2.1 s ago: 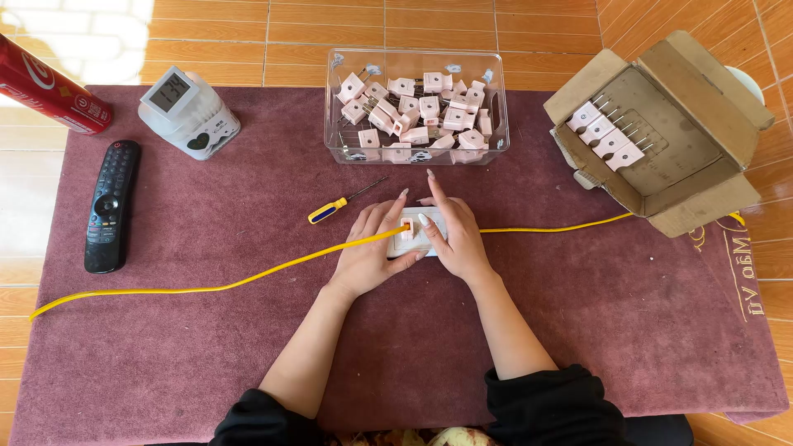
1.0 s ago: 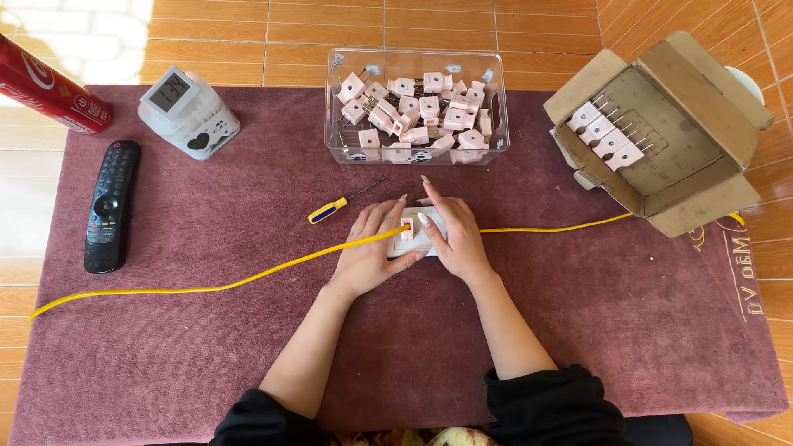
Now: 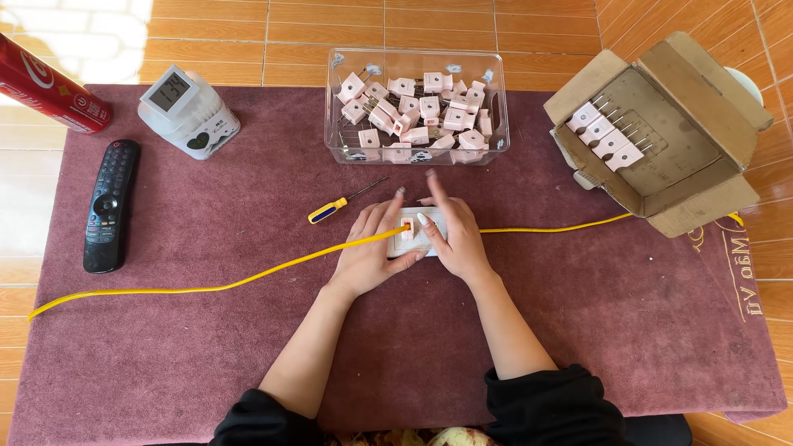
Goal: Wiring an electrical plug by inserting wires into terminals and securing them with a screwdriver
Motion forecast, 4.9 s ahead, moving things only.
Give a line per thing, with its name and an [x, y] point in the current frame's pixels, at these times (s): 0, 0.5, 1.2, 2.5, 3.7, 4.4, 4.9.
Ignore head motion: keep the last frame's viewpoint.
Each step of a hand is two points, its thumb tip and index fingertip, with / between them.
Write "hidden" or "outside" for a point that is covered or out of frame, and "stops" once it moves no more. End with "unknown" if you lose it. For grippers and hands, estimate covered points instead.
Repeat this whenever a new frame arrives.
white socket box: [420, 232] [423, 231] [421, 231] [423, 231] [527, 190] [527, 204] [527, 204]
pink plug body: [406, 228] [406, 228] [406, 228] [406, 228] [399, 229] [413, 229] [423, 232]
left hand: [421, 257]/[399, 192] [422, 255]/[400, 193] [421, 258]/[408, 204] [421, 257]/[408, 204] [401, 233]/[399, 205] [413, 241]/[416, 209] [429, 259]/[414, 210]
right hand: [419, 218]/[428, 172] [438, 209]/[445, 171] [430, 216]/[423, 192] [441, 209]/[451, 172] [494, 190]/[546, 177] [433, 214]/[430, 244] [430, 215]/[420, 222]

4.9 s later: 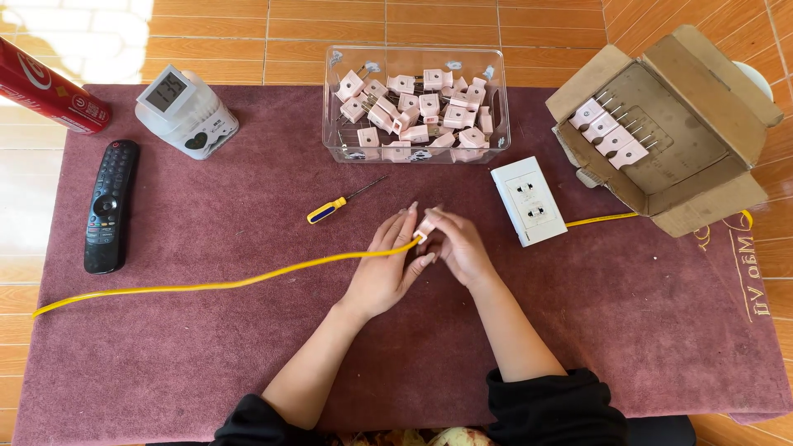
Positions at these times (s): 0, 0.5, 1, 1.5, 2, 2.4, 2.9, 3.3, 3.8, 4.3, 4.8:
yellow cable: [233, 284] [245, 261] [244, 273] stops
yellow-handled screwdriver: [341, 203] [341, 204] [366, 215] [387, 224] [374, 233] [377, 232] [374, 229] [374, 228] [373, 224] [373, 226] [372, 230]
pink plug body: [424, 230] [463, 200] [448, 202] [443, 207] [435, 211] stops
left hand: [430, 258]/[415, 209] [346, 215]/[341, 188] [341, 202]/[349, 188] [384, 232]/[390, 222] [366, 218]/[374, 212] [366, 216]/[379, 226] [377, 224]/[379, 216] [378, 228]/[378, 209] [377, 231]/[378, 208] [369, 220]/[375, 216] [366, 218]/[372, 218]
right hand: [432, 213]/[422, 221] [478, 189]/[468, 192] [462, 195]/[449, 188] [454, 200]/[445, 190] [435, 216]/[439, 198] [434, 216]/[439, 198] stops

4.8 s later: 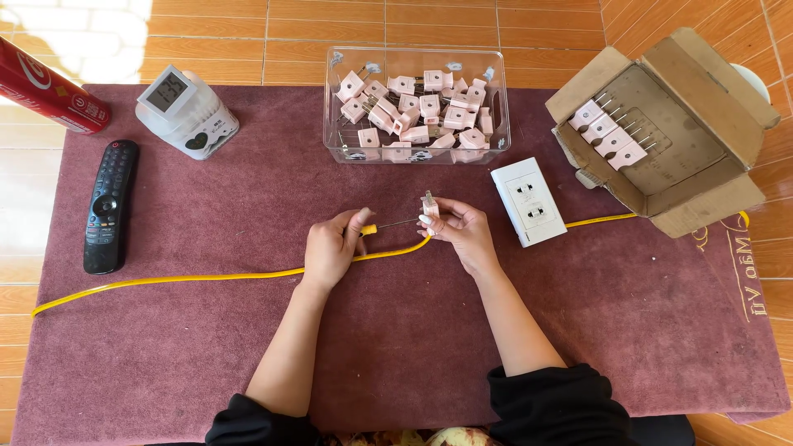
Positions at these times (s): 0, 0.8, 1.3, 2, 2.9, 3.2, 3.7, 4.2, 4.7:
yellow-handled screwdriver: [370, 229] [371, 229] [371, 223] [375, 224] [377, 224] [368, 222] [401, 255] stops
pink plug body: [430, 212] [430, 213] [431, 211] [433, 212] [437, 210] [440, 207] [450, 211] [487, 202] [462, 212]
pink plug cover half: hidden hidden hidden hidden hidden [454, 209] [464, 202] [486, 188] [450, 197]
left hand: [364, 217]/[370, 217] [364, 215]/[369, 212] [386, 228]/[365, 184] [376, 228]/[380, 222] [378, 230]/[382, 222] [371, 232]/[363, 223] [397, 260]/[402, 252] stops
right hand: [428, 218]/[432, 201] [425, 219]/[430, 201] [426, 219]/[431, 201] [428, 218]/[432, 202] [430, 215]/[440, 198] [429, 215]/[438, 193] [449, 203]/[451, 191] [460, 190]/[477, 174] [445, 199]/[444, 184]

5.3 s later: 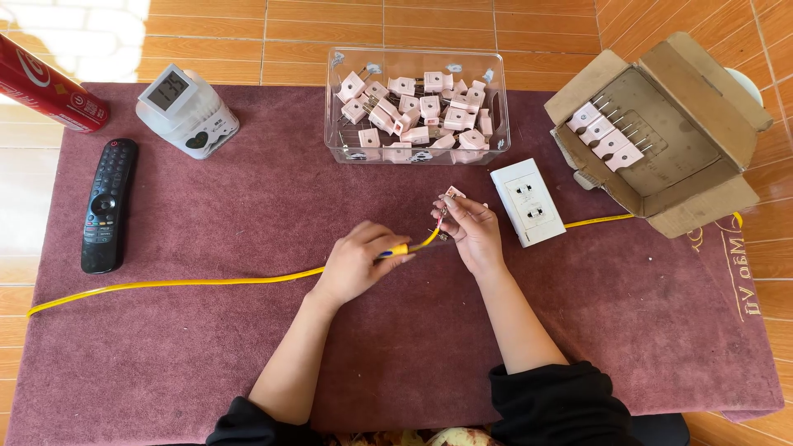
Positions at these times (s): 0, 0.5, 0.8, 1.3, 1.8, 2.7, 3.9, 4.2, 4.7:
yellow cable: [240, 280] [241, 281] [241, 281] [241, 282] [240, 281] [237, 277] [224, 276] stops
yellow-handled screwdriver: [403, 249] [380, 229] [380, 229] [375, 230] [377, 227] [390, 247] [400, 252] [396, 249] [387, 243]
metal plug prong: [442, 213] [440, 215] [439, 215] [433, 222] [435, 220] [437, 208] [407, 236] stops
left hand: [406, 256]/[406, 242] [385, 235]/[382, 226] [384, 232]/[383, 226] [375, 230]/[377, 219] [381, 231]/[383, 224] [387, 249]/[395, 239] [395, 246]/[407, 246] [392, 244]/[398, 240] [388, 241]/[390, 238]
right hand: [450, 202]/[447, 198] [445, 203]/[444, 198] [442, 206]/[442, 201] [436, 213]/[437, 207] [438, 209]/[438, 204] [447, 201]/[447, 199] [413, 245]/[410, 215] [411, 245]/[412, 211] [444, 210]/[450, 193]

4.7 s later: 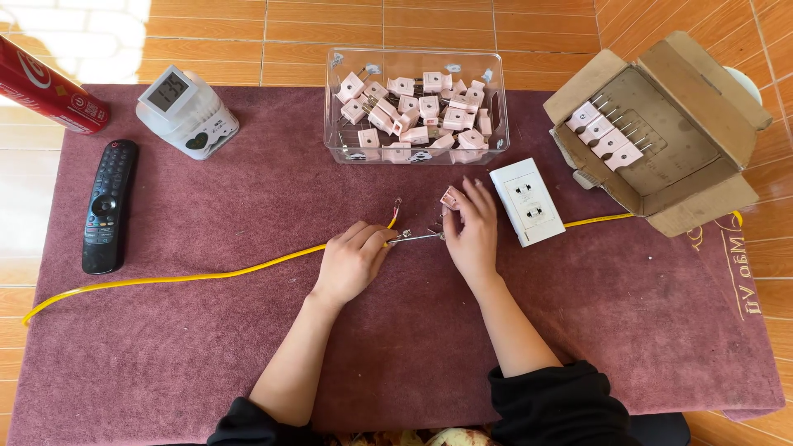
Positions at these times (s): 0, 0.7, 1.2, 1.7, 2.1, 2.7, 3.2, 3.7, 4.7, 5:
yellow-handled screwdriver: [388, 242] [383, 241] [368, 235] [375, 238] [375, 238] [376, 218] [389, 232] [390, 232] [392, 227] [387, 225]
pink plug body: [468, 207] [456, 204] [419, 231] [413, 246] [408, 249] [434, 215] [447, 208] stops
metal plug prong: [405, 234] [405, 234] [391, 232] [400, 240] [396, 243] [429, 202] [441, 197] stops
left hand: [388, 240]/[391, 236] [388, 240]/[392, 237] [384, 236]/[385, 234] [392, 242]/[396, 238] [392, 244]/[395, 239] [378, 233]/[382, 202] [389, 242]/[391, 230] [390, 240]/[390, 230] [388, 238]/[395, 229] [385, 232]/[388, 213]
right hand: [445, 209]/[450, 191] [453, 200]/[454, 186] [413, 228]/[401, 222] [402, 251]/[400, 253] [404, 249]/[403, 255] [432, 217]/[426, 217] [444, 210]/[440, 201] [442, 208]/[436, 205] [442, 211]/[443, 197] [443, 212]/[445, 198]

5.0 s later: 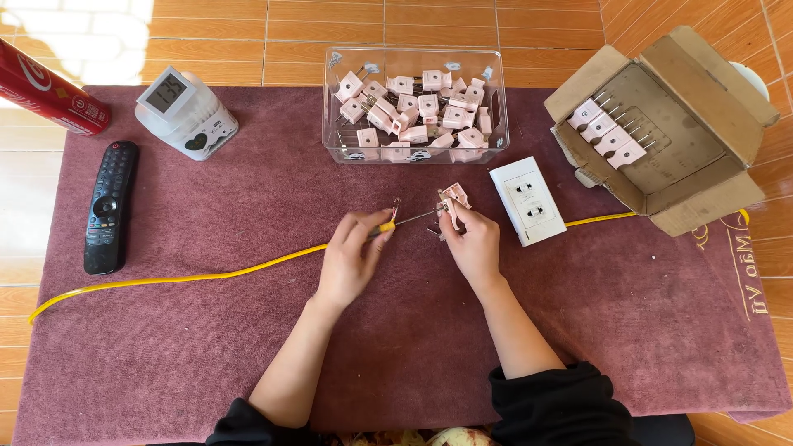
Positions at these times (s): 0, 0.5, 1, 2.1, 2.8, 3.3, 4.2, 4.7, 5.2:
pink plug body: [450, 211] [445, 213] [448, 212] [438, 218] [436, 216] [423, 229] [413, 247] [416, 257] [445, 214]
metal plug prong: [441, 199] [438, 203] [441, 202] [438, 202] [440, 202] [421, 215] [406, 234] hidden hidden
metal plug prong: [435, 232] [435, 232] [435, 232] [416, 244] [404, 232] [403, 235] [401, 239] hidden hidden
left hand: [387, 233]/[389, 213] [378, 225]/[373, 198] [384, 236]/[393, 221] [409, 248]/[408, 227] [393, 236]/[397, 230] [392, 236]/[395, 232] [393, 245]/[396, 243] [385, 242]/[385, 228] [381, 248]/[388, 230]
right hand: [445, 212]/[447, 198] [439, 216]/[439, 203] [443, 215]/[442, 200] [434, 212]/[427, 226] [435, 210]/[424, 220] [422, 220]/[417, 234] [405, 248]/[414, 262] [413, 254]/[407, 253] [444, 207]/[443, 200]

